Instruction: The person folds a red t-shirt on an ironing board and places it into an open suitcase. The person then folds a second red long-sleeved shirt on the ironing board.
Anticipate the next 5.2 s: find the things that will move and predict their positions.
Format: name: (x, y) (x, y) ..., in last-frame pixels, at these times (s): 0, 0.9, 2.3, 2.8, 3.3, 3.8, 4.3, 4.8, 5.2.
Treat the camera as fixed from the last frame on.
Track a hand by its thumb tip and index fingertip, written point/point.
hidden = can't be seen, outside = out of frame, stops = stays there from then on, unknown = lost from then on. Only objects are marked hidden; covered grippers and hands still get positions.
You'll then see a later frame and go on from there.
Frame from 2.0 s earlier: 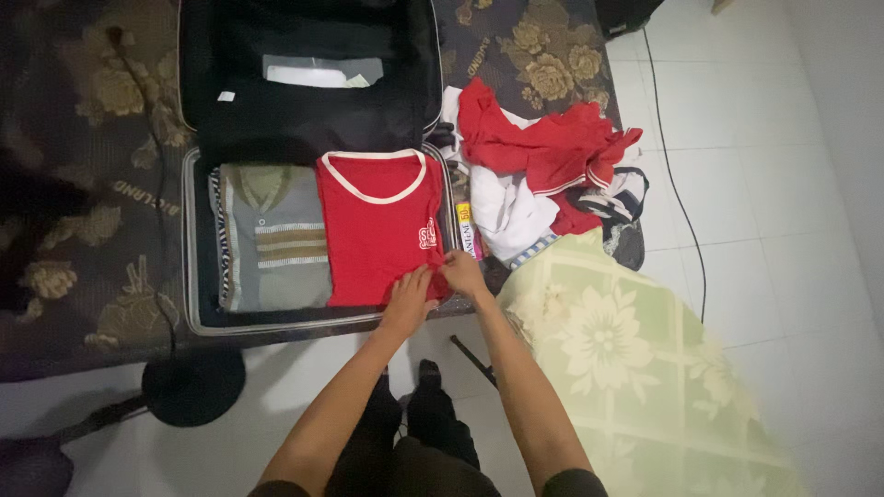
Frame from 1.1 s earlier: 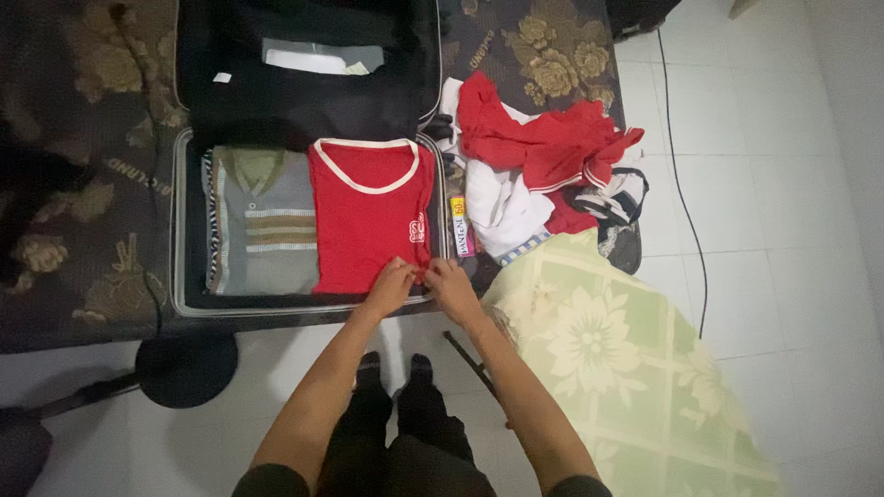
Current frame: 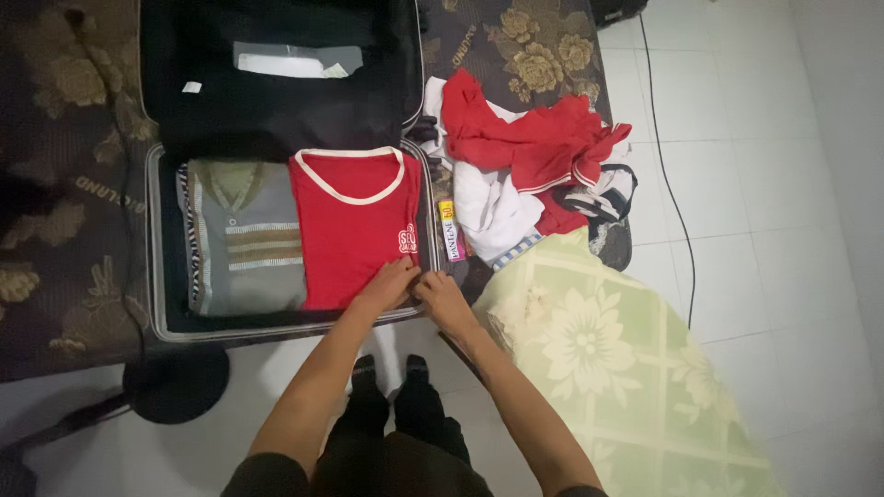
left hand: (408, 290)/(419, 272) (408, 256)/(413, 227) (404, 203)/(399, 176) (399, 206)/(407, 176) (406, 205)/(399, 167) (402, 205)/(398, 168) (404, 204)/(398, 170) (408, 202)/(401, 167) (395, 182)/(382, 161)
right hand: (425, 301)/(414, 291) (422, 253)/(425, 247) (413, 223)/(420, 216) (413, 211)/(419, 201) (412, 211)/(420, 203) (413, 212)/(420, 203) (395, 163)/(395, 141) (401, 141)/(393, 134) (401, 155)/(396, 137)

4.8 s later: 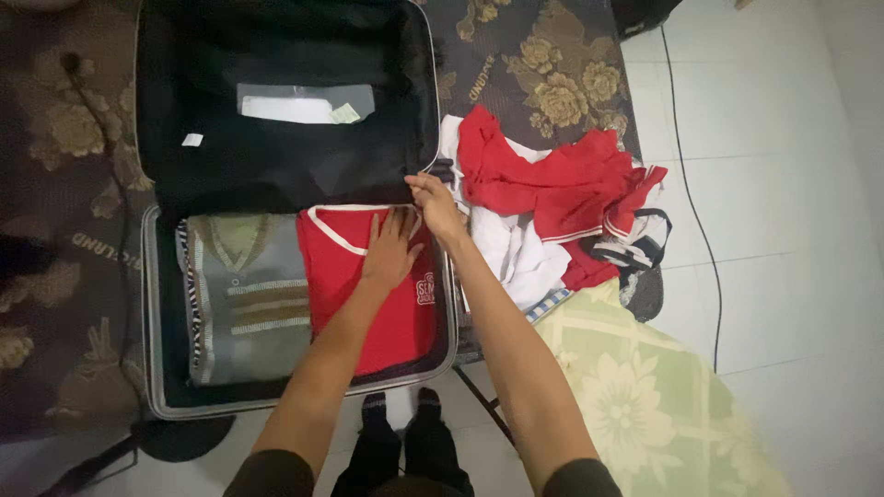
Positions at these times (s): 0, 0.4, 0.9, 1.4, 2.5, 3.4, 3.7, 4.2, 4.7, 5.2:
red t-shirt with white neckline: (369, 289) (368, 288) (366, 285) (358, 281) (363, 286) (369, 273) (365, 265) (362, 276) stops
left hand: (421, 247)/(414, 211) (407, 227)/(394, 204) (344, 217)/(329, 206) (337, 263)/(318, 244) (346, 239)/(321, 220) (349, 223)/(324, 196) (361, 221)/(338, 194) (383, 300)/(350, 272) (370, 338)/(345, 317) (352, 336)/(339, 334)
right hand: (415, 186)/(406, 177) (415, 202)/(409, 182) (412, 221)/(414, 192) (345, 345)/(340, 308) (367, 331)/(363, 300) (384, 316)/(394, 280) (381, 303)/(404, 268) (386, 297)/(418, 269) (394, 325)/(409, 286) (411, 311)/(411, 305)

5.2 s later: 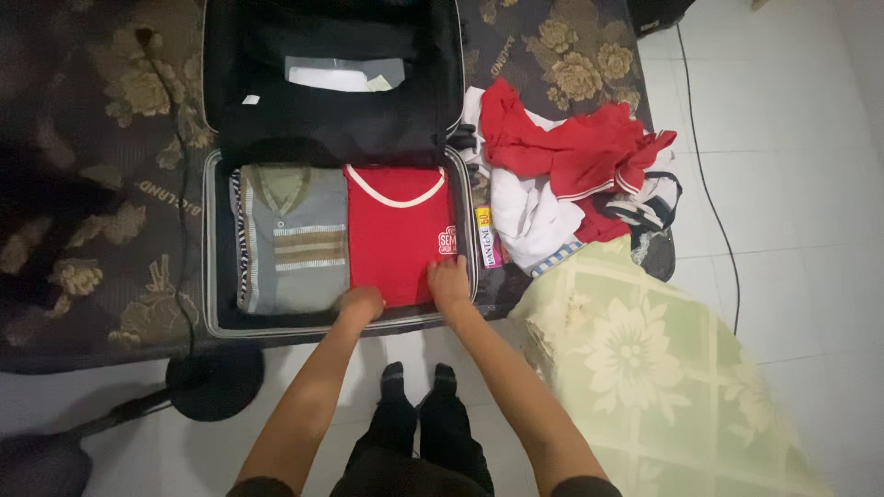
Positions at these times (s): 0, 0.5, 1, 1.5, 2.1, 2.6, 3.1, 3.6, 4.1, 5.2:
red printed shirt with striped trim: (573, 145) (573, 145) (573, 145) (573, 145) (573, 145) (560, 140) (555, 148) (551, 153) (586, 201) (599, 299)
left hand: (383, 306)/(371, 305) (378, 303)/(366, 290) (431, 288)/(429, 246) (429, 294)/(431, 255) (512, 247)/(508, 212) (541, 233)/(539, 201) (549, 230)/(544, 197) (543, 231)/(533, 194) (554, 258)/(530, 199) (572, 356)/(590, 336)
right hand: (437, 281)/(437, 277) (438, 289)/(441, 288) (443, 281)/(448, 263) (447, 283)/(451, 276) (534, 241)/(545, 232) (575, 197)/(592, 185) (575, 200)/(591, 195) (586, 217)/(581, 209) (644, 275)/(630, 245) (641, 383)/(637, 371)

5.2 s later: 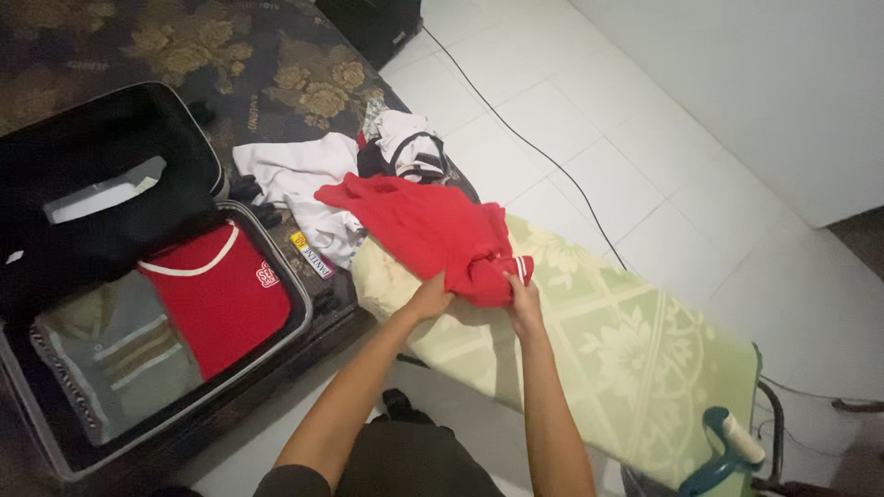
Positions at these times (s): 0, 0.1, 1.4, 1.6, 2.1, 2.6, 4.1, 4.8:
red printed shirt with striped trim: (435, 232) (436, 233) (531, 268) (566, 282) (583, 293) (594, 287) (571, 304) (565, 303)
left hand: (456, 289)/(460, 266) (450, 287)/(458, 264) (503, 280)/(488, 264) (545, 291)/(529, 272) (564, 301)/(542, 296) (582, 293)/(568, 283) (479, 302)/(464, 297) (533, 306)/(510, 285)
right hand: (509, 271)/(506, 267) (506, 283)/(503, 281) (631, 337)/(634, 327) (668, 358)/(671, 347) (669, 375)/(688, 371) (622, 332)/(648, 322) (596, 333)/(596, 330) (625, 334)/(658, 334)

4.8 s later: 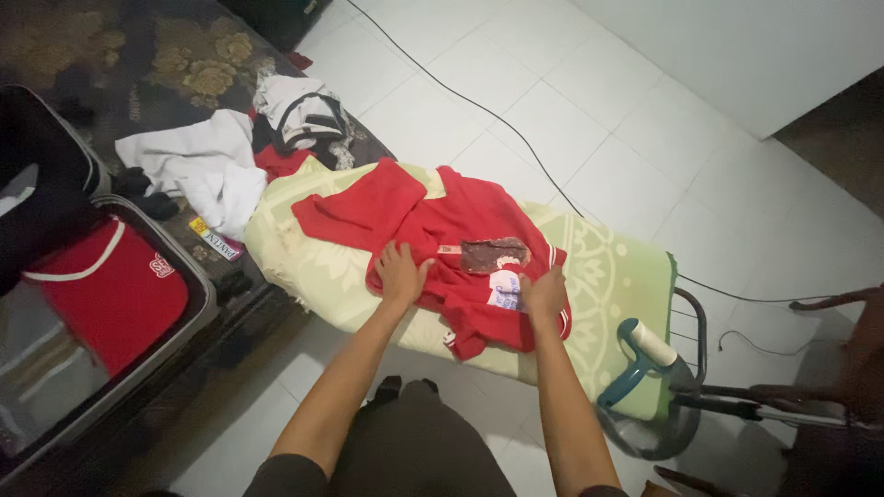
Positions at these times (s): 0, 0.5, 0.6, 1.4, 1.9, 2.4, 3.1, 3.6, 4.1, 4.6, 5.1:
red printed shirt with striped trim: (442, 253) (449, 251) (452, 253) (477, 259) (475, 258) (473, 266) (470, 268) (467, 268) (462, 265) (463, 274) (460, 279)
left hand: (429, 262)/(405, 245) (429, 248)/(423, 243) (435, 245)/(427, 242) (432, 244)/(415, 229) (422, 239)/(419, 242) (383, 246)/(376, 250) (380, 259)/(349, 242) (362, 260)/(357, 251) (337, 266)/(312, 259) (322, 282)/(300, 277) (427, 244)/(418, 231)
right hand: (522, 275)/(554, 269) (537, 275)/(549, 265) (546, 276)/(556, 267) (566, 319)/(591, 337) (513, 326)/(513, 323) (566, 348)/(569, 337) (563, 356)/(592, 352) (483, 344)/(490, 324) (502, 363)/(509, 349) (509, 376)/(526, 361) (573, 299)/(587, 292)

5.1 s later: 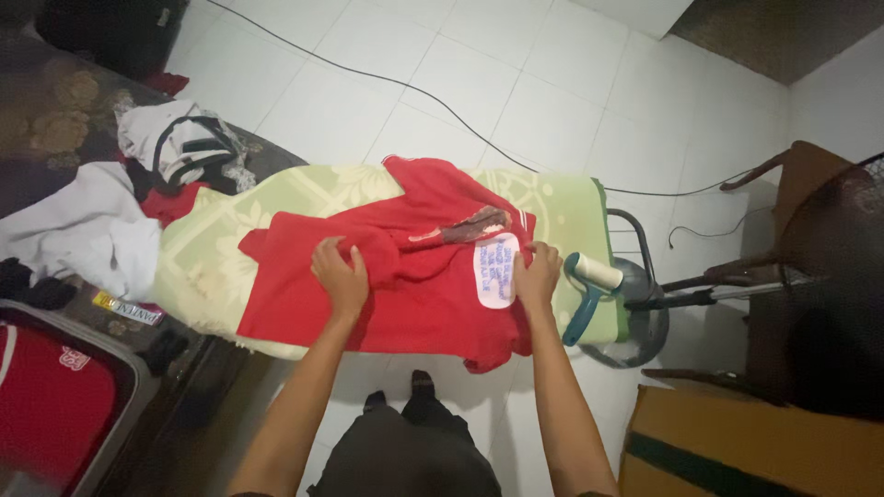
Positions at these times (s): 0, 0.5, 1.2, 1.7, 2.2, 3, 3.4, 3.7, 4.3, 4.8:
red printed shirt with striped trim: (401, 272) (402, 279) (414, 261) (417, 261) (414, 259) (414, 259) (408, 259) (403, 260) (405, 258) (410, 254)
left hand: (354, 248)/(340, 238) (364, 220)/(348, 204) (371, 180)/(366, 172) (356, 203)/(322, 185) (304, 238)/(276, 230) (282, 265)/(280, 256) (261, 270)/(263, 264) (261, 282)/(261, 273) (401, 300)/(396, 279) (477, 330)/(490, 318)
right hand: (519, 255)/(530, 244) (516, 231)/(539, 224) (536, 200)/(550, 193) (537, 191)/(554, 183) (418, 262)/(418, 246) (339, 348)/(340, 336) (343, 349)/(341, 341) (341, 354)/(339, 345) (499, 294)/(505, 290) (547, 291)/(555, 292)

